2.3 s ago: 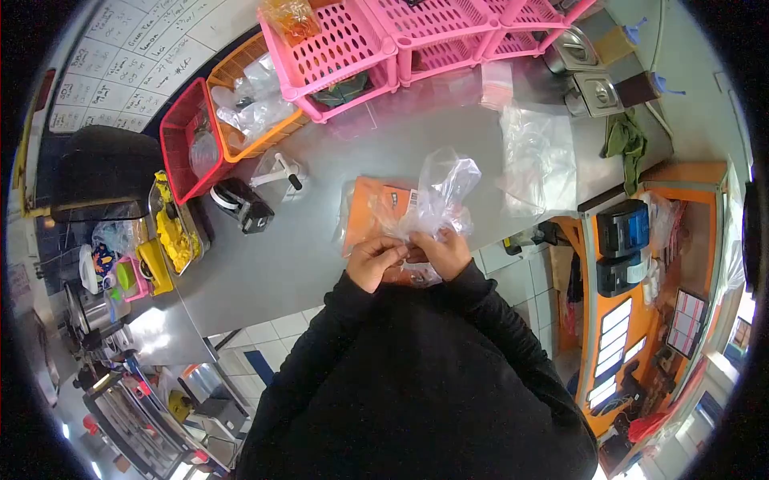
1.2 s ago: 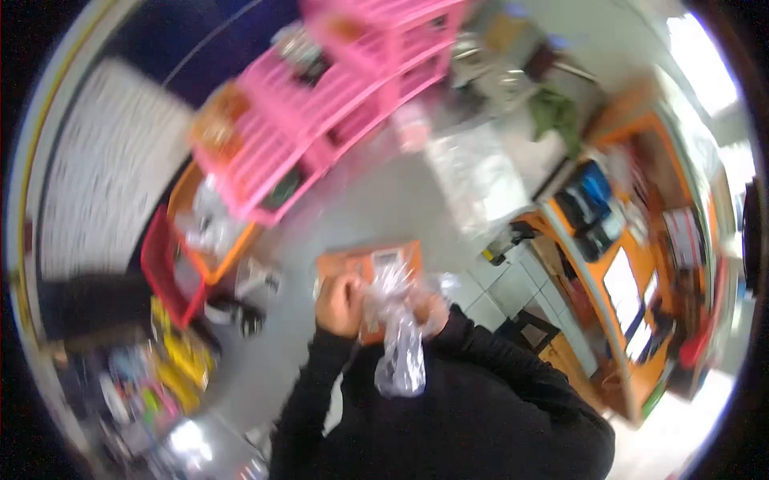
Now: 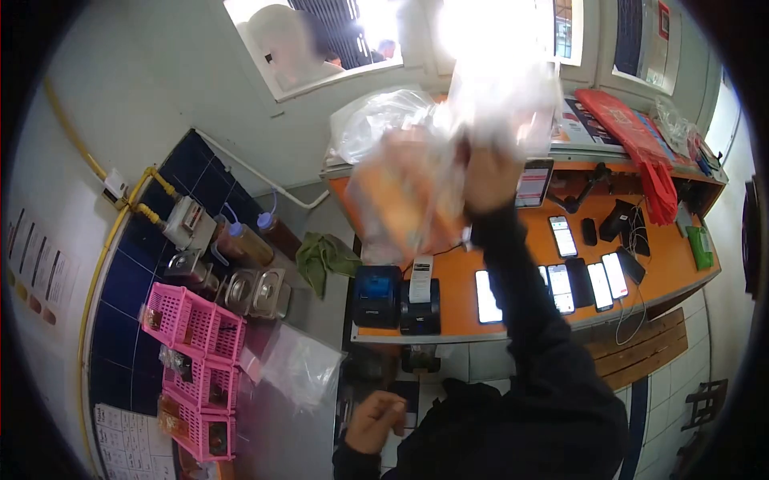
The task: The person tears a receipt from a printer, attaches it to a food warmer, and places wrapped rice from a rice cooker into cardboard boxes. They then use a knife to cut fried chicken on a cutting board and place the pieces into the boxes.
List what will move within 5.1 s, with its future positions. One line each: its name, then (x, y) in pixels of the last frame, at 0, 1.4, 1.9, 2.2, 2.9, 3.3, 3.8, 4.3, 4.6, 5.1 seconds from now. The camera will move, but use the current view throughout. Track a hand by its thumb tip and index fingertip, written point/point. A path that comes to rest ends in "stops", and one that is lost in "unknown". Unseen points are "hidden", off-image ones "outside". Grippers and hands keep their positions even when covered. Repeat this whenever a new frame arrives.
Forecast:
orange box in clear plastic bag: (408, 194) (489, 103) hidden hidden hidden hidden hidden hidden hidden hidden
paper receipt: (421, 280) (412, 288) (365, 403) outside hidden hidden hidden hidden hidden hidden
left hand: (406, 408)/(407, 407) (440, 341)/(430, 332) (362, 432)/(359, 429) outside unknown
right hand: (475, 129)/(464, 143) (429, 305)/(425, 296) (368, 413)/(358, 405) outside unknown

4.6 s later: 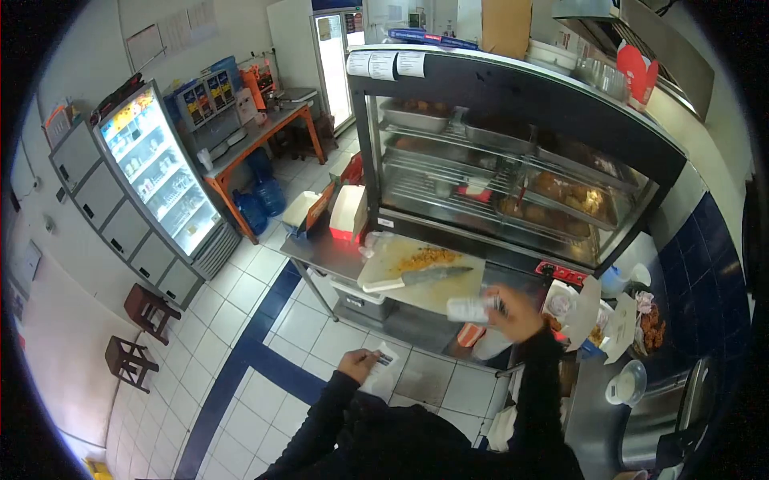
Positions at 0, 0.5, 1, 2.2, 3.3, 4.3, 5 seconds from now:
paper receipt: (383, 370) (392, 276) (403, 257) (425, 258) (430, 244) (430, 240) (491, 87)
paper receipt slip: (471, 310) (468, 61) (456, 69) (464, 64) stops
left hand: (381, 355)/(380, 361) (391, 265)/(390, 271) (400, 247)/(399, 253) (426, 248)/(425, 256) (422, 236)/(424, 239) (417, 224)/(415, 232) (489, 80)/(489, 70)
right hand: (488, 312)/(489, 294) (466, 54)/(472, 44) (458, 56)/(467, 51) (472, 87)/(488, 63) (445, 238)/(453, 240) (459, 245)/(462, 245) (540, 78)/(549, 66)

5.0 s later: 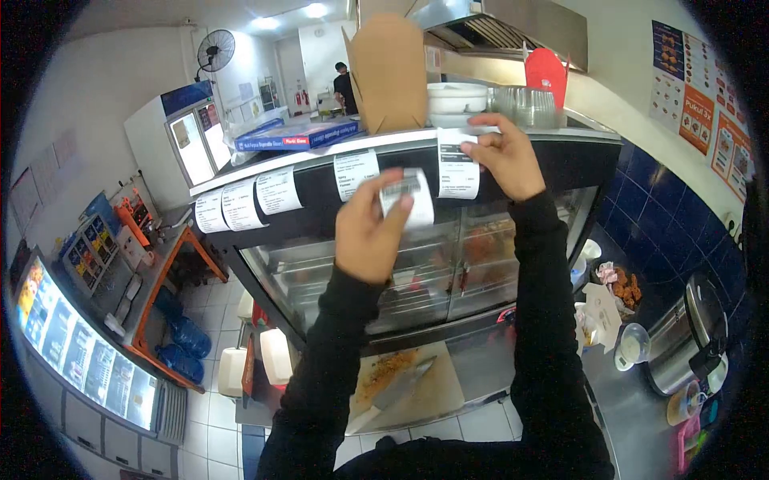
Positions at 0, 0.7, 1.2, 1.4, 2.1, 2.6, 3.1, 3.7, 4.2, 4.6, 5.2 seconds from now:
paper receipt: (408, 199) (444, 173) (439, 177) (430, 178) (408, 172) (412, 175) (410, 173) (405, 169) stops
paper receipt slip: (458, 163) (480, 171) (479, 166) (480, 168) (462, 170) (458, 171) (446, 170) (446, 168) (443, 169) (450, 166) (450, 166)
left hand: (407, 195)/(400, 176) (440, 157)/(432, 152) (427, 159)/(432, 144) (415, 164)/(420, 143) (390, 160)/(399, 147) (403, 178)/(409, 146) (400, 187)/(407, 147) (378, 364)/(345, 333) (399, 405)/(371, 377) (323, 388)/(318, 383) (285, 365)/(284, 356)
right hand: (466, 151)/(471, 124) (482, 143)/(483, 138) (484, 137)/(490, 138) (487, 142)/(491, 140) (473, 158)/(472, 143) (471, 159)/(467, 142) (466, 159)/(461, 141) (468, 155)/(455, 140) (466, 152)/(442, 137) (460, 234)/(464, 201) (289, 367)/(287, 362)

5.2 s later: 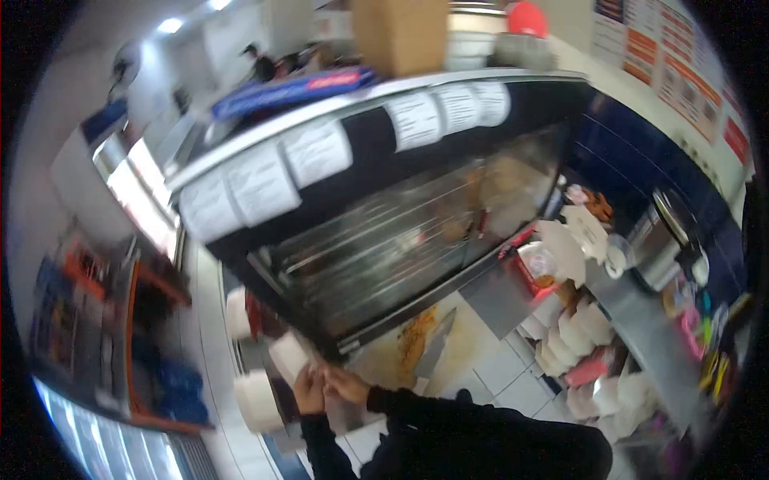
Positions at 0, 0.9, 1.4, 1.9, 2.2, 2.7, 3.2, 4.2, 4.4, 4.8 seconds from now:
blue box with chicken and rice: (585, 232) (585, 232) (585, 232) (585, 232) (585, 232) (574, 245) (599, 280) (701, 381) stops
red and white cardboard box: (292, 356) (304, 362) (295, 363) (347, 403) (449, 371) (488, 370) (520, 320) (512, 275) (505, 290) (510, 280)
red and white cardboard box: hidden hidden hidden (272, 383) (410, 343) (487, 330) (522, 265) (524, 224) (510, 241) (517, 226)
left hand: (319, 373)/(311, 363) (314, 371)/(312, 370) (302, 376)/(302, 377) (301, 457)/(290, 446) (469, 401)/(464, 400) (522, 371)/(515, 371) (541, 298)/(529, 306) (544, 278)/(533, 275) (535, 283)/(520, 282) (543, 268)/(530, 270)
right hand: (325, 373)/(317, 369) (331, 377)/(325, 355) (327, 391)/(315, 359) (429, 406)/(403, 372) (551, 347)/(521, 341) (585, 256)/(576, 272) (607, 295)/(604, 305) (565, 314)/(560, 323) (546, 284)/(548, 298) (558, 291)/(550, 295)

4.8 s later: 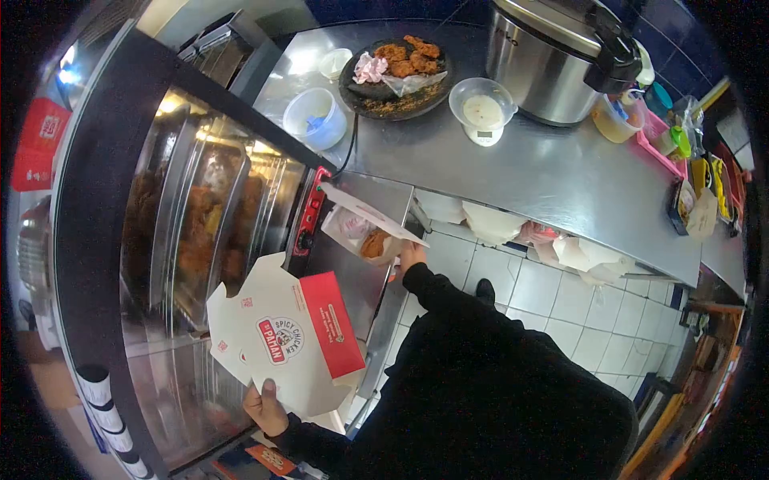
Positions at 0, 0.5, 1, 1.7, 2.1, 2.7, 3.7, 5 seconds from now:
red box with chicken and rice: (367, 229) (541, 213) (684, 204) stops
red and white cardboard box: (292, 336) (314, 314) (472, 284) (565, 196) (612, 189) stops
red and white cardboard box: (221, 330) (239, 290) (444, 244) (635, 228) (662, 213) stops
orange and blue cardboard box: hidden hidden hidden hidden hidden hidden (262, 472) (347, 424)
left hand: (267, 383)/(268, 373) (270, 367)/(250, 360) (490, 324)/(476, 324) (638, 216)/(647, 195) (701, 181)/(690, 149) (424, 410)/(400, 394) (277, 478)/(275, 474) (356, 456)/(354, 448)
right hand: (404, 234)/(404, 234) (575, 247)/(559, 239) (592, 262)/(597, 238) (667, 247)/(675, 230) (738, 268)/(747, 245) (407, 388)/(378, 385) (271, 479)/(258, 466) (391, 428)/(392, 406)

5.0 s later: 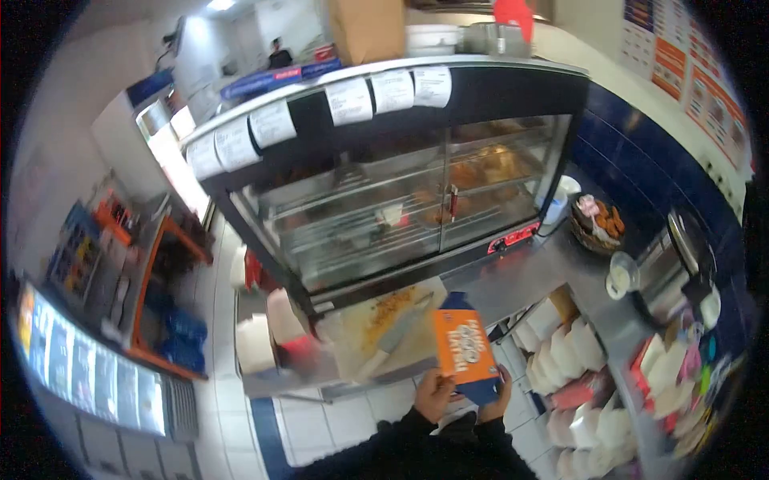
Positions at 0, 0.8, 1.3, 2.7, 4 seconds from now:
orange and blue cardboard box: (465, 349) (606, 345) (628, 339) hidden (668, 306)
rice cooker lid: (691, 252) (691, 252) (691, 252) (695, 220) hidden
left hand: (451, 377)/(452, 371) (585, 332)/(586, 329) (617, 322)/(606, 313) (712, 254)/(715, 237) unknown
right hand: (483, 382)/(498, 367) (618, 368)/(611, 365) (626, 363)/(620, 371) (729, 224)/(730, 217) unknown

